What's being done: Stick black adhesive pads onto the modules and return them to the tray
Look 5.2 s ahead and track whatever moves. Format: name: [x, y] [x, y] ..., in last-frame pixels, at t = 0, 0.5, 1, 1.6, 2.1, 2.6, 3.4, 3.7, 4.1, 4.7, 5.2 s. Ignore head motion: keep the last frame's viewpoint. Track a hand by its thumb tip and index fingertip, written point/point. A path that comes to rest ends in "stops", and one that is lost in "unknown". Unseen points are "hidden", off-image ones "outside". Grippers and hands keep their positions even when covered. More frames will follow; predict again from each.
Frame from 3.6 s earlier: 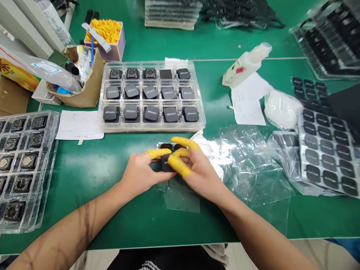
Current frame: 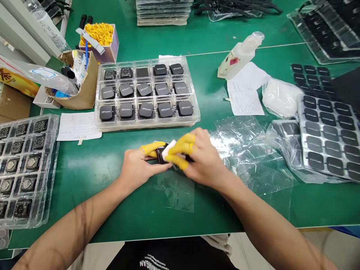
black square watch module: [163, 154] [157, 147] [154, 141] [164, 154] [165, 154] [165, 154] [162, 153] [144, 63] [142, 66] [140, 69] [140, 69]
black square watch module: [127, 73] [127, 73] [127, 73] [127, 73] [127, 73] [127, 73] [127, 73] [127, 73] [127, 75] [159, 147] [153, 154]
black adhesive pad: [188, 146] [188, 146] [189, 142] [165, 155] [165, 155] [165, 155] [163, 152] [144, 62] [142, 65] [140, 68] [140, 68]
small white wiping cloth: [169, 150] [204, 129] stops
left hand: [170, 166]/[167, 146] [164, 154]/[154, 140] [165, 153]/[155, 134] [171, 167]/[168, 142] [171, 166]/[167, 143] [171, 166]/[166, 144] [170, 166]/[167, 145] [163, 155]/[165, 145] [159, 154]/[165, 146] [170, 165]/[163, 141] [165, 162]/[162, 144]
right hand: [165, 152]/[165, 153] [192, 138]/[194, 126] [205, 134]/[208, 137] [163, 153]/[170, 146] [163, 151]/[169, 146] [164, 149]/[170, 147] [160, 151]/[164, 143] [148, 68]/[150, 66] [120, 81]/[126, 74] [155, 144]/[160, 137] [154, 151]/[157, 151]

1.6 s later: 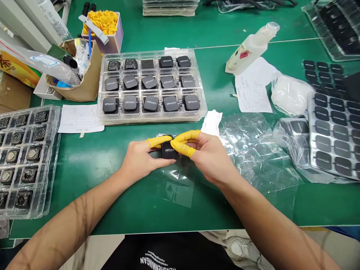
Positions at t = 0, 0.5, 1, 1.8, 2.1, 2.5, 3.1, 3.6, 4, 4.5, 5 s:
black square watch module: [168, 149] [169, 150] [170, 150] [167, 149] [151, 53] [148, 57] [145, 62] stops
black square watch module: [131, 64] [131, 64] [131, 64] [131, 64] [131, 64] [131, 67] [164, 142] [157, 149] [160, 143] stops
black adhesive pad: [169, 150] [170, 150] [170, 150] [168, 147] [151, 53] [148, 57] [145, 61] stops
small white wiping cloth: [211, 123] [211, 123] [211, 123] [211, 123] [211, 123] [211, 123] [211, 123] [211, 123] [211, 123] [167, 153] [171, 146]
left hand: [175, 162]/[172, 138] [175, 162]/[171, 138] [175, 161]/[171, 139] [174, 161]/[172, 140] [167, 150]/[170, 140] [163, 149]/[169, 141] [174, 160]/[167, 137] [169, 158]/[167, 139] [168, 152]/[162, 135] [165, 153]/[165, 141] [163, 152]/[165, 136]
right hand: [168, 147]/[175, 141] [169, 145]/[174, 141] [170, 143]/[174, 142] [165, 146]/[168, 138] [154, 59]/[155, 57] [124, 73]/[129, 67] [160, 138]/[165, 131] [159, 146]/[162, 146] [233, 126]/[240, 121] [173, 146]/[167, 145] [163, 145]/[163, 138]

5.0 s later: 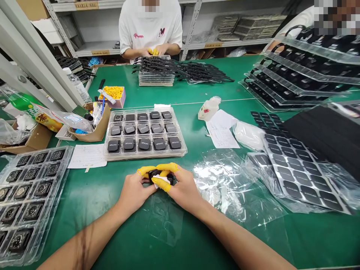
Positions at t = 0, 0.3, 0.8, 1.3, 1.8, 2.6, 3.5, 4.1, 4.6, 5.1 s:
black adhesive pad: [167, 176] [167, 176] [167, 176] [167, 176] [167, 176] [167, 176] [169, 173] [158, 182] stops
small white wiping cloth: [161, 179] [161, 181] [162, 186] [157, 179] [153, 184] [182, 164] stops
left hand: [157, 185]/[158, 171] [157, 187]/[157, 171] [159, 190]/[159, 173] [160, 189]/[159, 174] [161, 190]/[160, 175] [161, 184]/[154, 169] [162, 185]/[154, 167] [163, 190]/[160, 170] stops
right hand: [155, 179]/[155, 172] [156, 179]/[156, 174] [163, 179]/[155, 182] [159, 174]/[156, 175] [159, 177]/[157, 179] [174, 170]/[176, 158] [178, 169]/[182, 173] [156, 180]/[161, 174] stops

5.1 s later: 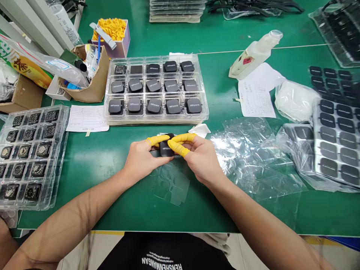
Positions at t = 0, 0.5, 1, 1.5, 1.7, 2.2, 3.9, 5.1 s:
black square watch module: [166, 148] [166, 147] [167, 148] [167, 148] [167, 148] [164, 147] hidden [135, 68]
black square watch module: [120, 70] [120, 70] [120, 70] [120, 70] [120, 70] [120, 70] [117, 71] [165, 144]
black adhesive pad: [166, 149] [167, 149] [168, 149] [168, 149] [168, 149] [164, 147] hidden [135, 67]
right hand: [165, 147]/[171, 141] [166, 146]/[172, 142] [169, 143]/[173, 142] [169, 143]/[172, 142] [168, 143]/[171, 142] [163, 145]/[167, 133] [113, 74]/[117, 68] [208, 128]/[208, 125]

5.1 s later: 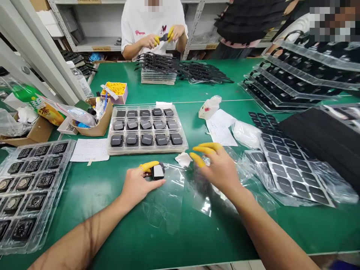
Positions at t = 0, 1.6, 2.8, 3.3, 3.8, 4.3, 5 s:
black square watch module: [158, 171] [155, 173] [162, 178] stops
small white wiping cloth: [183, 159] hidden [191, 159] stops
left hand: [163, 182]/[158, 166] [164, 182]/[158, 168] [168, 187]/[165, 170] stops

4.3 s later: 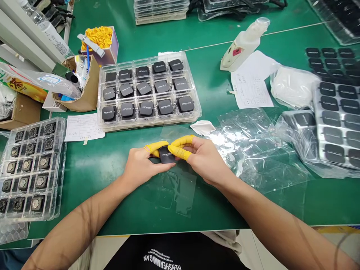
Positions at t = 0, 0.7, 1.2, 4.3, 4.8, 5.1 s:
black square watch module: [166, 154] [166, 154] [178, 133] [108, 84] stops
black adhesive pad: [166, 154] [166, 154] [177, 133] [107, 82] stops
beige tray of watch modules: hidden [15, 184] [15, 184] [21, 190] outside outside
left hand: [172, 164]/[168, 145] [173, 165]/[168, 146] [177, 168]/[171, 147] [15, 222]/[17, 220] outside outside
right hand: [167, 151]/[171, 147] [167, 141]/[167, 136] [165, 130]/[168, 123] [193, 159]/[197, 153] [189, 162]/[191, 167] [193, 159]/[186, 148]

